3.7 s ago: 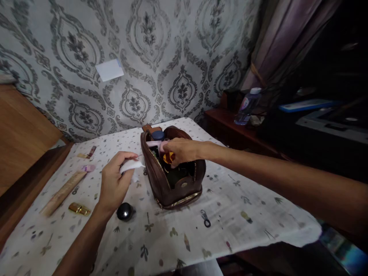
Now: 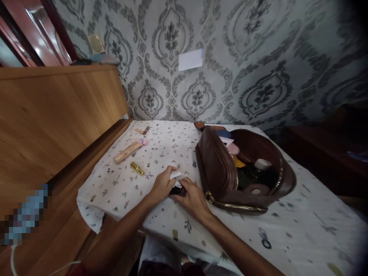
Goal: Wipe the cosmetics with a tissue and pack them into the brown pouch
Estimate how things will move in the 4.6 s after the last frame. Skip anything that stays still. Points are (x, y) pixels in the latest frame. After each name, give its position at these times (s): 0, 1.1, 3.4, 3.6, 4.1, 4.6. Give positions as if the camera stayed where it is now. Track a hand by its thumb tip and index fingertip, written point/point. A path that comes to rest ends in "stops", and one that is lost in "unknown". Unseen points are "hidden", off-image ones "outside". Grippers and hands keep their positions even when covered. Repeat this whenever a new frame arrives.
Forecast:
white tissue: (175, 177) (140, 167) (160, 159) (156, 159) (165, 161) (170, 169)
gold cosmetic tube: (137, 169) (144, 177) (165, 174) (162, 173) (174, 167) (175, 166)
left hand: (173, 178)/(177, 172) (144, 167)/(141, 167) (161, 159)/(164, 157) (159, 154)/(161, 161) (167, 160)/(169, 157) (173, 168)/(180, 166)
right hand: (173, 194)/(174, 190) (168, 186)/(165, 182) (167, 184)/(169, 175) (166, 182)/(166, 173) (175, 174)/(175, 168) (177, 172)/(176, 169)

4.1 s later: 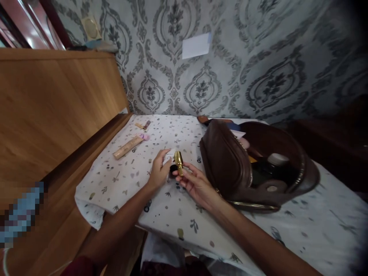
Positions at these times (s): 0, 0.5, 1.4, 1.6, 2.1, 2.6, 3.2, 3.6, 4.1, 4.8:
white tissue: (168, 156) (174, 165) (167, 160) (167, 159) (168, 162) (169, 165) stops
left hand: (171, 155)/(173, 152) (178, 164)/(185, 161) (172, 157)/(175, 149) (174, 157)/(177, 151) (177, 159)/(177, 155) (172, 154)/(173, 164) (179, 163)/(177, 157) (176, 157)/(175, 168) (178, 160)/(176, 161) (177, 159)/(176, 162)
right hand: (181, 170)/(180, 164) (183, 168)/(181, 165) (181, 172)/(177, 171) (185, 169)/(180, 168) (190, 162)/(189, 165) (186, 165)/(186, 163) (190, 162)/(191, 159) (190, 162)/(190, 155) (190, 162)/(189, 156) (190, 161)/(193, 165)

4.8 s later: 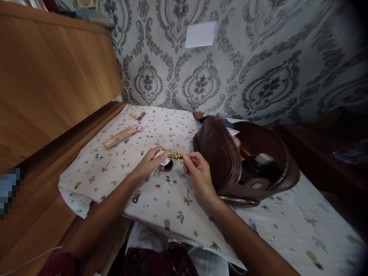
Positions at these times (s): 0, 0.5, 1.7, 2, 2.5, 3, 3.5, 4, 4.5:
right hand: (184, 155)/(186, 159) (184, 155)/(186, 152) (182, 156)/(183, 154) (182, 156)/(182, 151) (183, 155)/(184, 155) (189, 152)/(185, 150) (185, 154)/(183, 155) (185, 155)/(184, 158) (184, 156)/(183, 153)

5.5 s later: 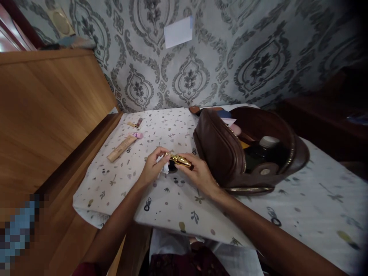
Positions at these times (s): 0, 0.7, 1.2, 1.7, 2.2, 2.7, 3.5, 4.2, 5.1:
white tissue: (165, 166) (163, 168) (163, 169) (163, 170) (160, 172) (161, 172) (165, 179) stops
gold cosmetic tube: (181, 160) (178, 160) (179, 164) (178, 165) (171, 166) (246, 106) (244, 104) (232, 113) (238, 110)
left hand: (170, 155)/(170, 155) (171, 159)/(169, 149) (169, 156)/(170, 158) (170, 159)/(169, 164) (167, 161)/(166, 159) (167, 157)/(167, 160) (176, 163)/(175, 169) (177, 163)/(175, 170) (177, 167)/(175, 170)
right hand: (176, 164)/(174, 159) (176, 165)/(173, 160) (175, 166)/(173, 166) (174, 164)/(180, 174) (172, 177)/(185, 177) (259, 112)/(257, 108) (251, 109)/(246, 105) (237, 120)/(233, 119) (251, 120)/(247, 125)

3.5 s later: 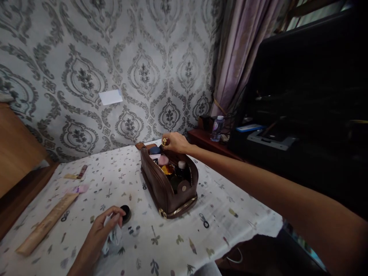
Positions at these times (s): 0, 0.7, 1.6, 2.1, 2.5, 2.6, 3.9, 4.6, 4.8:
white tissue: (112, 236) (114, 236) (114, 236) (115, 235) (115, 235) (115, 235) (110, 232) (89, 220) (113, 210)
gold cosmetic tube: (165, 141) (161, 148) (163, 146) (162, 149) (164, 150) (164, 151) (167, 153) stops
left hand: (121, 210)/(123, 216) (122, 210)/(124, 217) (123, 213)/(124, 218) (123, 214)/(124, 218) (123, 212)/(124, 218) (123, 213)/(125, 218) (115, 208)/(118, 212) (90, 207)/(93, 206) (116, 205)/(119, 204)
right hand: (166, 146)/(163, 144) (161, 155)/(160, 154) (168, 153)/(168, 156) (168, 157)/(166, 156) (167, 167)/(167, 163) (169, 173)/(165, 166) (122, 232)/(139, 238) (110, 234)/(124, 244) (120, 218)/(118, 205)

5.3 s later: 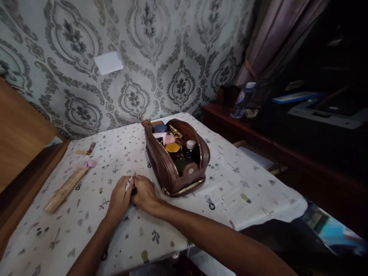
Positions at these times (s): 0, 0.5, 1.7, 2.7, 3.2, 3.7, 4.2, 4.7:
white tissue: (129, 184) (117, 184) (115, 184) (120, 183) (106, 187) (122, 191) stops
small round black jar: (134, 190) (119, 193) (120, 191) (123, 189) (122, 185) (183, 146) (183, 156) (180, 158)
left hand: (133, 180)/(137, 181) (121, 174)/(123, 174) (107, 179)/(117, 185) (115, 183)/(120, 184) (112, 181)/(112, 192) (120, 182)/(119, 196) (126, 184)/(121, 197) (128, 185)/(124, 198)
right hand: (131, 192)/(128, 184) (115, 205)/(119, 191) (115, 193)/(120, 188) (116, 192)/(123, 187) (117, 197)/(118, 183) (180, 154)/(181, 141) (180, 165)/(175, 155) (181, 163)/(179, 156)

